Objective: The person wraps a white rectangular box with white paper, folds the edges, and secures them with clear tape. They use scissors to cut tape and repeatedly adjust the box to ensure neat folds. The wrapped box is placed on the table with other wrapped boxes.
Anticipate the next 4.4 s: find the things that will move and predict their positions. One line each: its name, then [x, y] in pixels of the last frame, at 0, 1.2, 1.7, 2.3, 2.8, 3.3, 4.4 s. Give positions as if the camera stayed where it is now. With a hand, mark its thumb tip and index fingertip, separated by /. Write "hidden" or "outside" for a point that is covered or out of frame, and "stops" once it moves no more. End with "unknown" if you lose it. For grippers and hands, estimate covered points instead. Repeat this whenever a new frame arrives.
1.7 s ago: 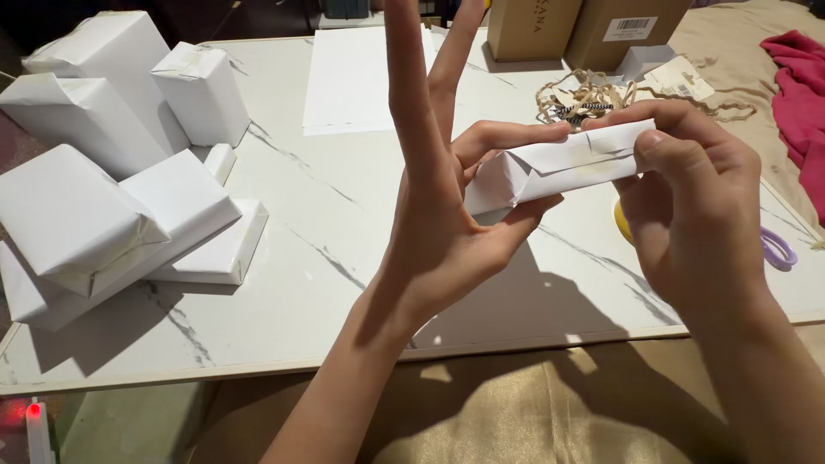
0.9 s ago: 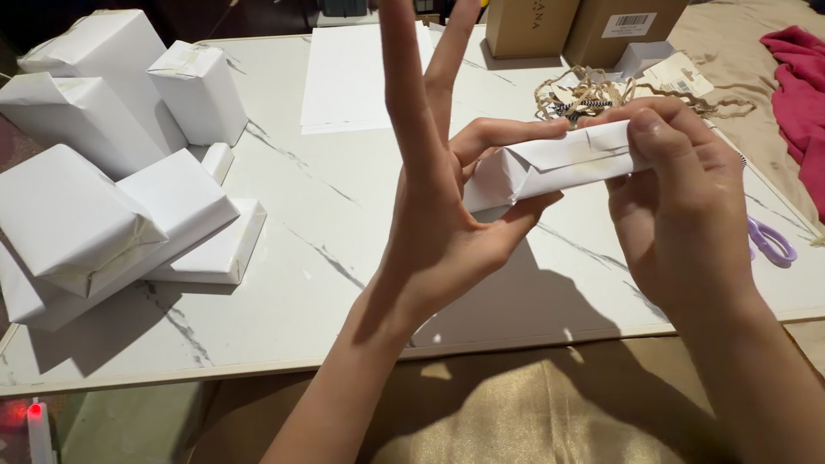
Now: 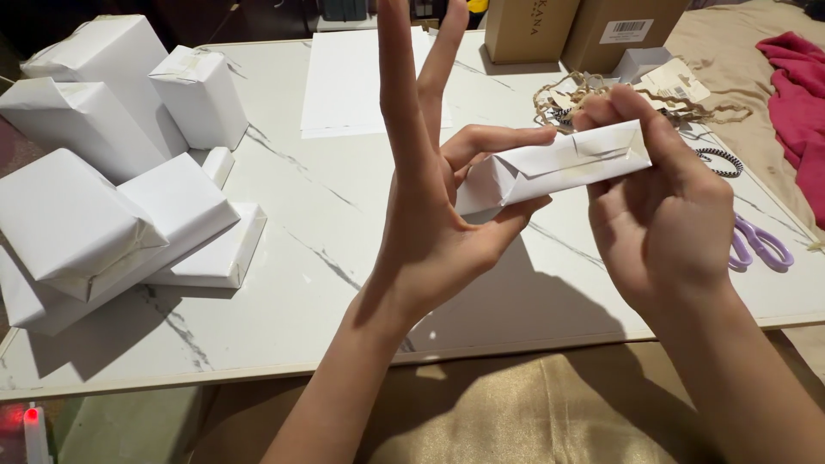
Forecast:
box wrapped in white paper: [552, 170] [542, 137] [516, 140] [528, 135] [527, 141] [528, 174] [529, 239]
left hand: [547, 199]/[394, 44] [542, 167]/[389, 33] [529, 158]/[351, 29] [533, 163]/[359, 25] [538, 167]/[354, 23] [537, 200]/[332, 40] [539, 262]/[251, 73]
right hand: [669, 132]/[627, 114] [560, 52]/[577, 78] [537, 108]/[553, 111] [514, 129]/[549, 104] [518, 142]/[594, 135] [555, 146]/[613, 144] [469, 288]/[436, 263]

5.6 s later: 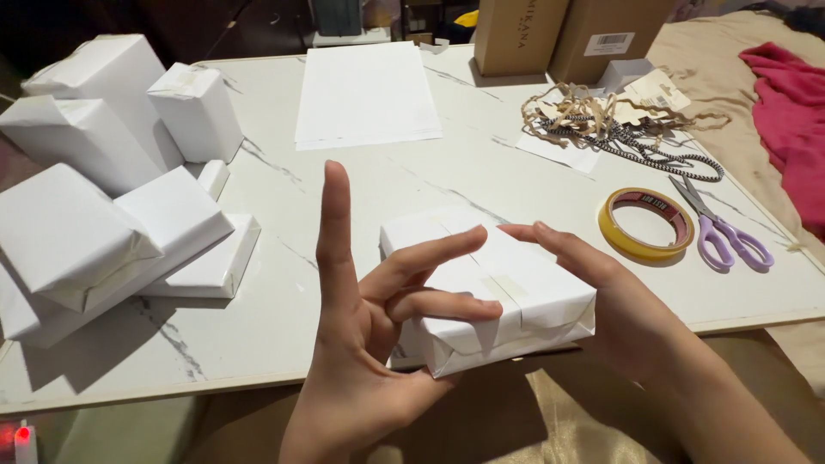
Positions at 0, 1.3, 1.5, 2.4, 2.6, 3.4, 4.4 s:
box wrapped in white paper: [487, 286] [498, 244] [501, 243] [496, 245] [499, 244] [505, 254] [500, 248]
left hand: [471, 355]/[333, 169] [425, 249]/[375, 195] [430, 255]/[381, 203] [442, 228]/[433, 235] [444, 221]/[427, 235] [510, 237]/[490, 226] [453, 183]/[383, 66]
right hand: [548, 236]/[507, 240] [562, 272]/[608, 208] [600, 247]/[638, 212] [607, 216]/[598, 215] [602, 201]/[599, 219] [524, 247]/[548, 225] [576, 168]/[541, 135]

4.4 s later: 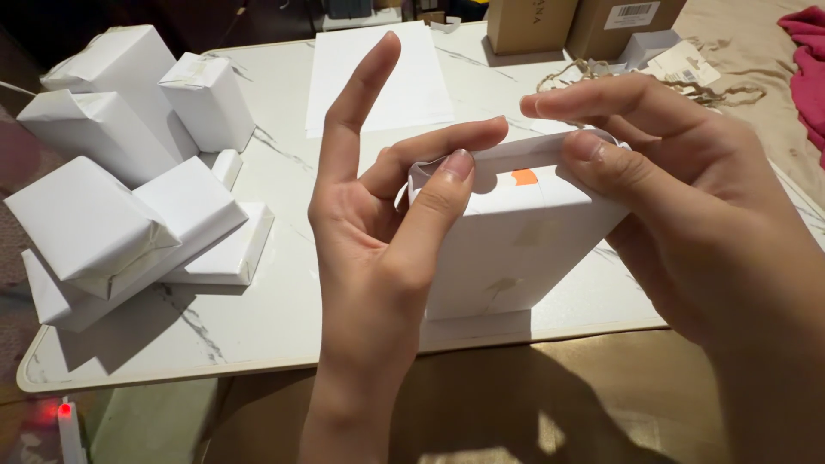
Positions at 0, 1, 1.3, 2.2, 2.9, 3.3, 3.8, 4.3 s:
left hand: [458, 163]/[386, 45] [455, 164]/[419, 182] [464, 169]/[427, 179] [468, 178]/[410, 161] [418, 162]/[469, 139] [426, 161]/[453, 160] [440, 151]/[450, 140] [470, 186]/[463, 158]
right hand: [587, 145]/[551, 113] [642, 140]/[561, 150] [628, 135]/[589, 144] [613, 144]/[599, 131] [607, 137]/[592, 132] [607, 142]/[595, 137] [609, 132]/[595, 120] [615, 136]/[595, 132]

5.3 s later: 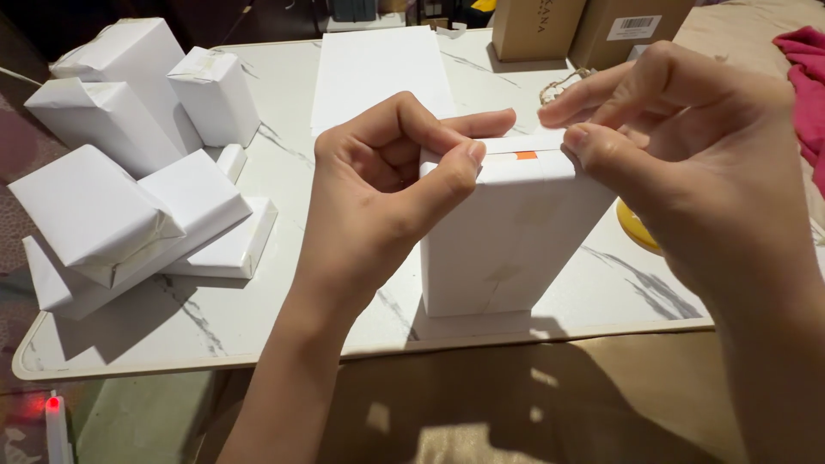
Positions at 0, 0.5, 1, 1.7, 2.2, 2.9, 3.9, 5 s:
box wrapped in white paper: [511, 226] [507, 229] [509, 229] [498, 218] [487, 200] [506, 228] [440, 182] [472, 205]
yellowish roll of clear tape: [644, 226] [644, 226] [644, 226] [644, 226] [644, 226] [644, 226] [656, 215] [545, 121]
left hand: [472, 151]/[455, 166] [475, 162]/[458, 177] [475, 162]/[450, 179] [451, 113]/[457, 140] [430, 72]/[437, 54] [510, 165]/[497, 160] [360, 113]/[367, 122] [404, 160]/[395, 161]
right hand: [567, 137]/[598, 145] [506, 154]/[521, 127] [596, 125]/[542, 137] [546, 93]/[532, 126] [538, 58]/[518, 74] [578, 126]/[568, 174] [651, 227]/[678, 202] [540, 182]/[551, 163]

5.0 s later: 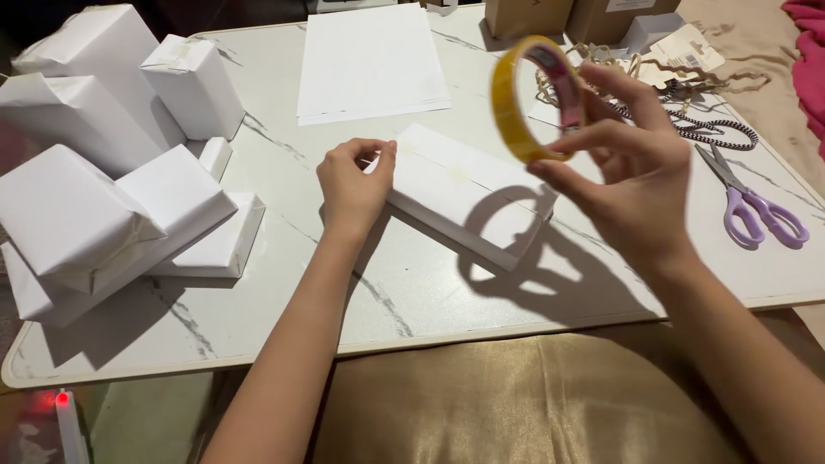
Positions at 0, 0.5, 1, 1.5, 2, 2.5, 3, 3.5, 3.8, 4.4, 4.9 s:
box wrapped in white paper: [464, 193] [485, 203] stops
yellowish roll of clear tape: [539, 102] [469, 140] [442, 200] [510, 230] [506, 215] [500, 222] [468, 206] [464, 235] [447, 225] [434, 255] [447, 275]
purple-handled scissors: [744, 196] [744, 196] [744, 196] [744, 196] [744, 196] [744, 196] [735, 186] [731, 207] [731, 215] [620, 155] [615, 175]
left hand: [393, 146]/[384, 147] [408, 105]/[440, 91] [441, 136]/[455, 143] [525, 174]/[521, 169] [556, 182]/[552, 147] [523, 187]/[515, 61] [497, 178]/[464, 30] [479, 173]/[444, 35] [463, 165]/[427, 36] [466, 186]/[451, 63] [498, 224]/[495, 100]
right hand: [534, 169]/[547, 147] [478, 210]/[490, 190] [496, 213]/[493, 184] [517, 193]/[527, 168] [507, 207]/[507, 195] [518, 194]/[511, 175] [740, 217]/[735, 194] [738, 217]/[719, 208] [739, 234]/[718, 213] [624, 215]/[592, 131] [667, 200]/[611, 174]

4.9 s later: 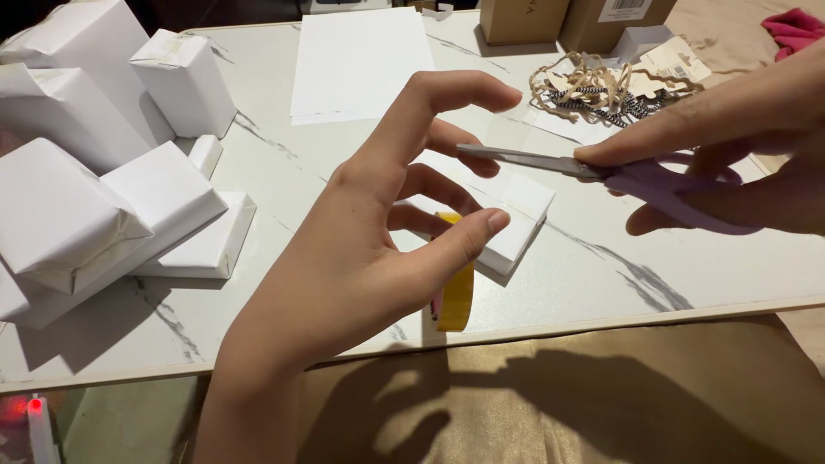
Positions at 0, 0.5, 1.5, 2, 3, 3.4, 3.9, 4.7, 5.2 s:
yellowish roll of clear tape: [451, 273] [464, 286] [472, 293] [465, 281] [452, 294] [450, 289] [449, 290] [444, 276] [446, 253]
purple-handled scissors: [616, 178] [631, 224] [603, 221] [586, 236] [574, 235] [572, 248] [557, 247] [556, 242] [545, 237]
left hand: [503, 223]/[501, 101] [457, 241]/[473, 86] [432, 255]/[456, 87] [403, 254]/[436, 88] [396, 253]/[420, 94] [397, 247]/[412, 90] [395, 250]/[410, 93] [432, 263]/[422, 115] [503, 275]/[432, 112]
right hand: [663, 205]/[609, 178] [666, 272]/[610, 205] [652, 245]/[589, 204] [614, 286]/[560, 227] [614, 259]/[543, 227] [603, 276]/[541, 238] [596, 278]/[522, 238] [596, 260]/[529, 237] [586, 256]/[520, 228]

